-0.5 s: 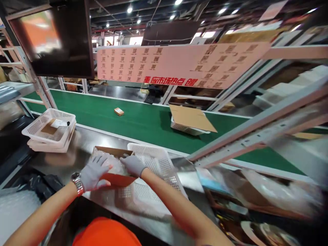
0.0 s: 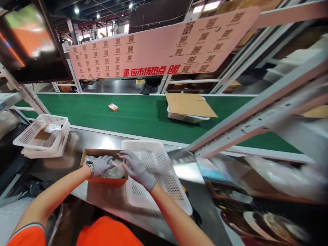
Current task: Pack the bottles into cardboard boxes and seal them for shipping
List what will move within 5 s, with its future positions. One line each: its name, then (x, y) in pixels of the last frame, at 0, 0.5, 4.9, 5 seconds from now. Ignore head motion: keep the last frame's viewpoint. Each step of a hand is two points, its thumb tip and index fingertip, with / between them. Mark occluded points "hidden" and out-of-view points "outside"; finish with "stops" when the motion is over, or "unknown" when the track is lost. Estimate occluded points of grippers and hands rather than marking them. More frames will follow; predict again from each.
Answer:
cardboard box: (105, 168) (100, 178) (105, 176) (104, 176)
piece of bubble wrap: (112, 169) (102, 173) (102, 176) (97, 173)
left hand: (107, 171)/(113, 166) (107, 181)/(115, 175) unknown
right hand: (121, 165)/(119, 159) (110, 188)/(108, 172) (102, 178)/(99, 165) (102, 179)/(97, 168)

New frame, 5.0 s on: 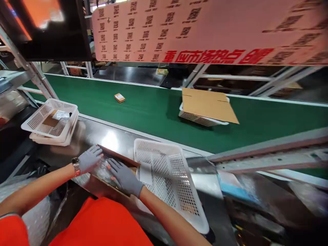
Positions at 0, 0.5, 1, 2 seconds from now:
piece of bubble wrap: (105, 171) (102, 176) (111, 163) hidden
left hand: (98, 166)/(102, 157) (103, 185)/(99, 167) (108, 174)/(101, 162) (109, 187)/(113, 166)
right hand: (110, 178)/(105, 165) (101, 179)/(97, 172) (115, 160)/(109, 162) (129, 168)/(126, 162)

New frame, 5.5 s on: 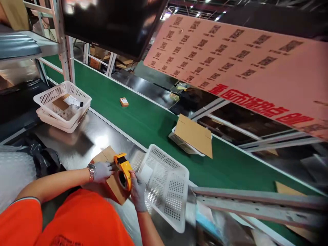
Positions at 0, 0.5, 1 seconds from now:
right hand: (131, 172)/(124, 171) (125, 166)/(121, 168) (120, 163)/(115, 164)

